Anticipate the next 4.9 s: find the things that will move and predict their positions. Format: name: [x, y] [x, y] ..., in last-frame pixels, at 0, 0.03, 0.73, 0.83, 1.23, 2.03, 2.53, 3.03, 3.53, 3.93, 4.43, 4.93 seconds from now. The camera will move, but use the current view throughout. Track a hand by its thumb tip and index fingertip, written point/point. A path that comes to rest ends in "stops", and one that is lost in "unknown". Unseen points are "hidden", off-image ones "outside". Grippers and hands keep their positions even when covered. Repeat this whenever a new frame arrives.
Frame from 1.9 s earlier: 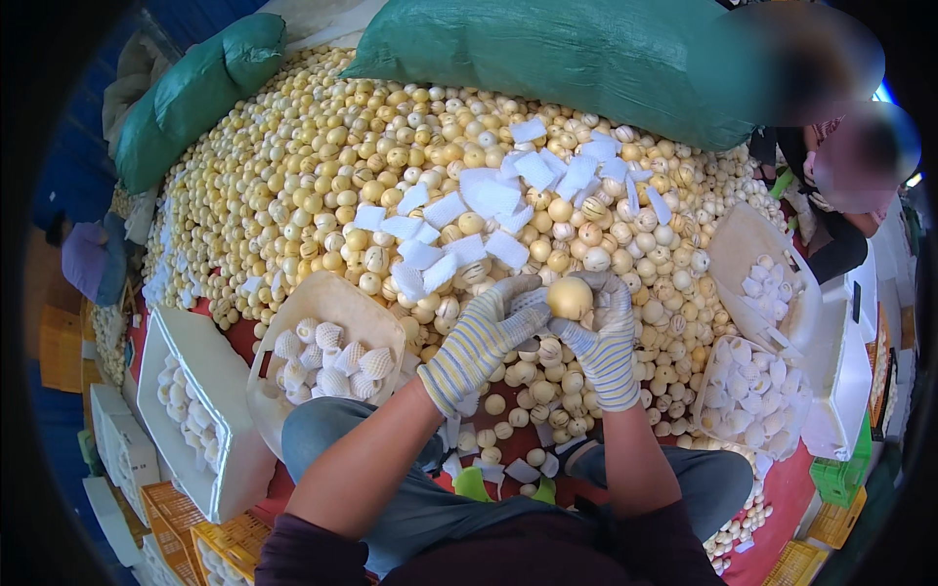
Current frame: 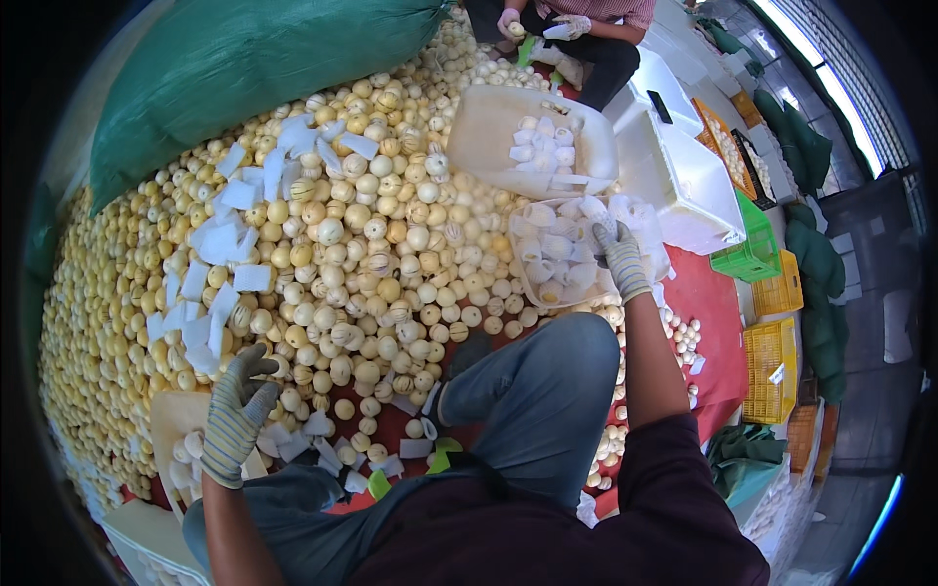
white foam net sleeve: hidden hidden hidden hidden hidden [414, 403] [289, 340] [293, 345] [230, 388] [206, 373] [179, 355] [249, 366]
left hand: [271, 393]/[260, 350] [270, 394]/[261, 353] [291, 384]/[286, 352] [288, 383]/[283, 354] [272, 374]/[266, 343] [245, 394]/[225, 360] [272, 356]/[245, 323] [267, 369]/[250, 317] [213, 385]/[218, 360] [187, 390]/[184, 366] [180, 368]/[175, 339] [269, 367]/[257, 326]
right hand: [586, 227]/[601, 222] [592, 228]/[604, 228] [546, 300]/[553, 271] [543, 304]/[548, 274] [560, 245]/[560, 232] [426, 417]/[426, 403] [300, 348]/[299, 329] [306, 344]/[310, 336] [314, 394]/[307, 387] [362, 414]/[353, 402] [320, 390]/[318, 366] [267, 383]/[268, 329]

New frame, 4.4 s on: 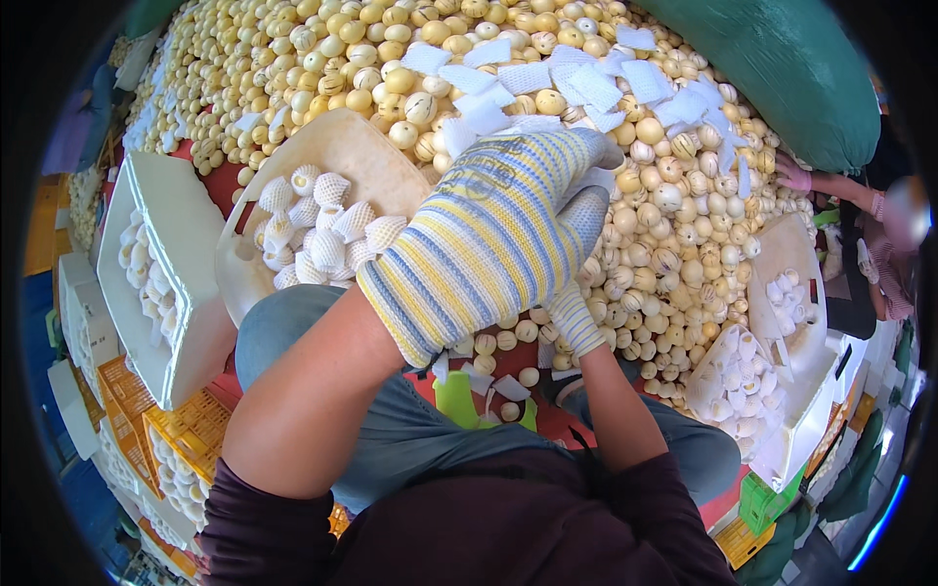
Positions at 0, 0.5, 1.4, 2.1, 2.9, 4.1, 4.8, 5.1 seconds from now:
white foam net sleeve: [599, 180] [620, 273] [684, 290] [776, 375] [752, 381] hidden hidden hidden
pale yellow pepino melon: hidden [645, 280] [659, 308] [774, 376] [751, 383] hidden hidden hidden
white foam net sleeve: hidden hidden hidden hidden hidden [602, 310] [639, 304] [603, 299]
left hand: [592, 196]/[607, 158] [657, 312]/[655, 248] [661, 347]/[704, 244] [626, 339]/[639, 277] [616, 316]/[624, 277] [607, 306]/[613, 262] [623, 320]/[662, 268] [605, 331]/[642, 292]
right hand: [525, 288]/[535, 264] [607, 299]/[670, 271] [680, 327]/[716, 290] [755, 386]/[784, 361] [745, 385]/[754, 376] [619, 313]/[620, 291] [638, 328]/[632, 306] [594, 317]/[592, 290]

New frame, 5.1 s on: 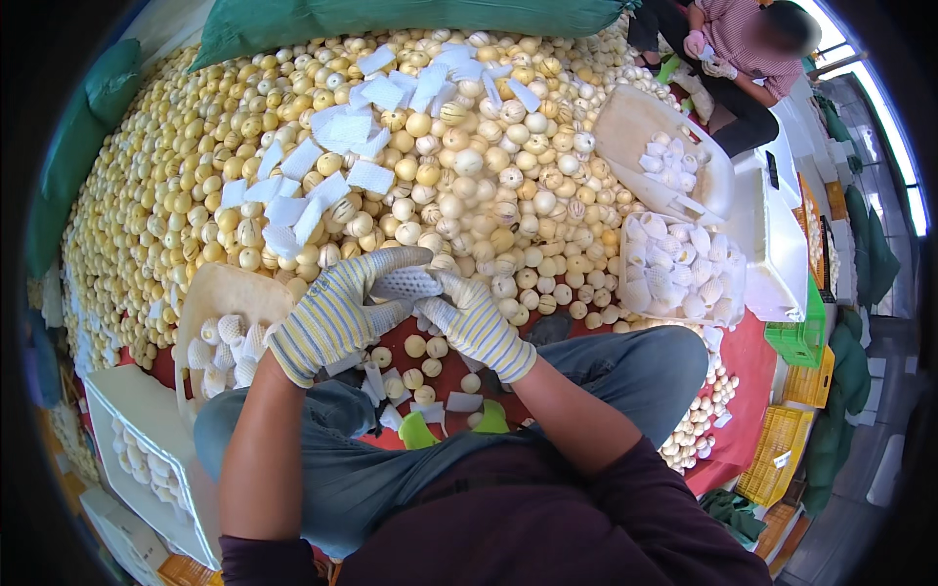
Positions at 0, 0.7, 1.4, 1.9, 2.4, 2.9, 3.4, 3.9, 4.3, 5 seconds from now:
white foam net sleeve: [406, 284] [410, 286] [387, 228] [421, 248] [415, 234] [402, 256] [678, 228] [670, 275] hidden hidden
striped yellow pepino melon: hidden [529, 189] [421, 218] [377, 241] [398, 264] [386, 253] [677, 231] [670, 278] hidden hidden
left hand: [407, 309]/[424, 258] [403, 297]/[418, 266] [405, 229]/[399, 198] [315, 249]/[382, 190] [398, 293]/[391, 186] [411, 268]/[388, 221] [409, 300]/[402, 254] [408, 292]/[402, 262] [389, 262]/[386, 228] [382, 292]/[369, 246]
right hand: [420, 302]/[408, 283] [522, 200]/[529, 177] [413, 253]/[427, 184] [460, 231]/[407, 207] [456, 256]/[467, 189] [416, 301]/[413, 224] [666, 237]/[694, 208] [670, 287]/[679, 266] [618, 256]/[610, 243] [456, 409]/[458, 403]

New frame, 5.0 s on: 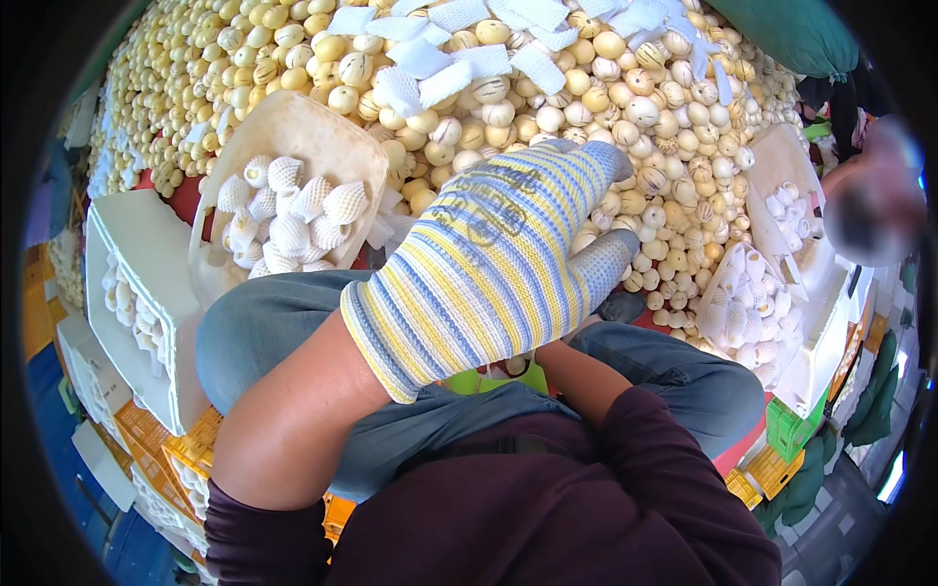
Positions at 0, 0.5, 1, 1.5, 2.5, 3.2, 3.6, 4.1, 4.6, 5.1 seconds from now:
white foam net sleeve: [503, 353] [496, 359] [600, 211] [634, 235] [634, 236] [593, 258] [613, 214] [631, 199] [715, 254] [650, 212]
cream pepino melon: hidden hidden hidden hidden hidden hidden [685, 232] [654, 210] [677, 256] [622, 189]
left hand: [616, 240]/[620, 170] [627, 241]/[628, 176] [575, 173]/[572, 138] [590, 211]/[607, 157] [620, 262]/[643, 211] [582, 250]/[594, 227] [599, 213]/[604, 181] [665, 231]/[649, 169] [697, 312]/[701, 180] [614, 226]/[620, 138]
right hand: [501, 342]/[503, 335] [504, 353]/[501, 335] [605, 234]/[613, 224] [656, 274]/[677, 229] [627, 258]/[648, 224] [633, 319]/[643, 317] [694, 242]/[684, 229] [666, 240]/[668, 181] [735, 284]/[665, 185] [629, 250]/[681, 198]

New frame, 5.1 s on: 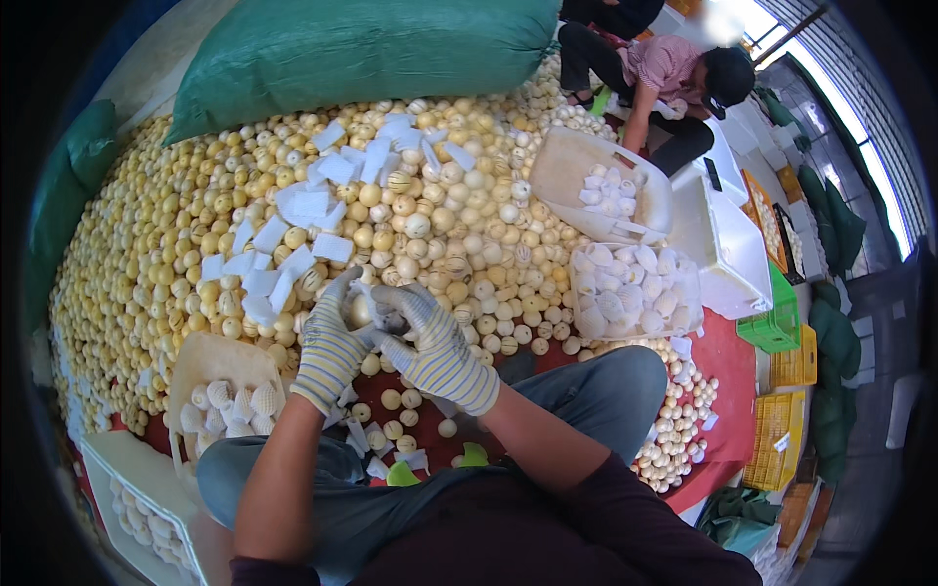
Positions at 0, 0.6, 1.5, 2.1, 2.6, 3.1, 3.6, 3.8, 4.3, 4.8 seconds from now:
white foam net sleeve: [381, 311] [649, 264] hidden hidden hidden hidden hidden hidden hidden hidden
cream pepino melon: [363, 309] [650, 267] hidden hidden hidden hidden hidden hidden hidden hidden
white foam net sleeve: hidden [442, 404] [442, 404] [452, 392] [400, 330] [412, 327] [400, 294] [400, 306] [383, 349] [363, 319]
left hand: [387, 330]/[363, 275] [380, 339]/[366, 311] [362, 320]/[358, 289] [346, 333]/[336, 302] [388, 332]/[374, 297] [383, 316]/[386, 284] [376, 318]/[377, 270] [384, 333]/[389, 289] [368, 345]/[377, 324] [349, 327]/[346, 296]
right hand: [377, 341]/[376, 293] [644, 277]/[663, 263] [464, 406]/[465, 398] [451, 399]/[454, 391] [410, 348]/[402, 314] [409, 319]/[411, 289] [417, 293]/[419, 253] [406, 300]/[405, 265] [439, 300]/[449, 295] [465, 282]/[458, 291]

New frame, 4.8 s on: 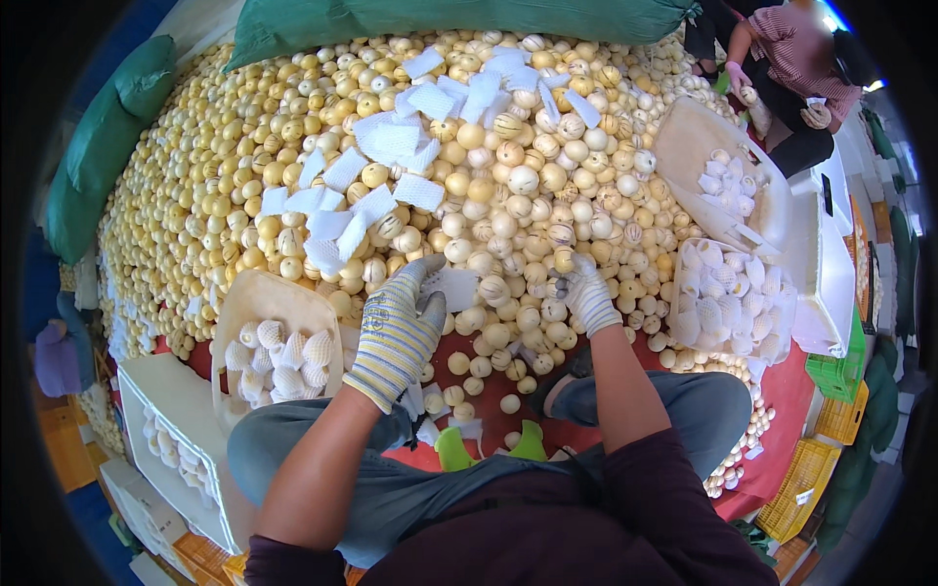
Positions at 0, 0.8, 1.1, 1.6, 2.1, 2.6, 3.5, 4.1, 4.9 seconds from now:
white foam net sleeve: [451, 289] [493, 289] [504, 318] [502, 301] [487, 301] [651, 308] [769, 339] hidden hidden
yellow pepino melon: [564, 262] [466, 283] [465, 319] [480, 303] [475, 301] [656, 314] [767, 340] hidden hidden
left hand: [434, 299]/[436, 259] [463, 306]/[455, 243] [444, 348]/[458, 249] [480, 336]/[474, 247] [478, 316]/[467, 258] [481, 328]/[480, 284] [454, 318]/[453, 297] [419, 348]/[420, 303] [386, 384]/[377, 330]
right hand: [573, 255]/[561, 261] [512, 296]/[518, 252] [539, 340]/[484, 271] [523, 309]/[537, 268] [479, 347]/[496, 281] [638, 344]/[658, 279] [760, 331]/[764, 332] [533, 375]/[522, 358] [481, 440]/[478, 438]

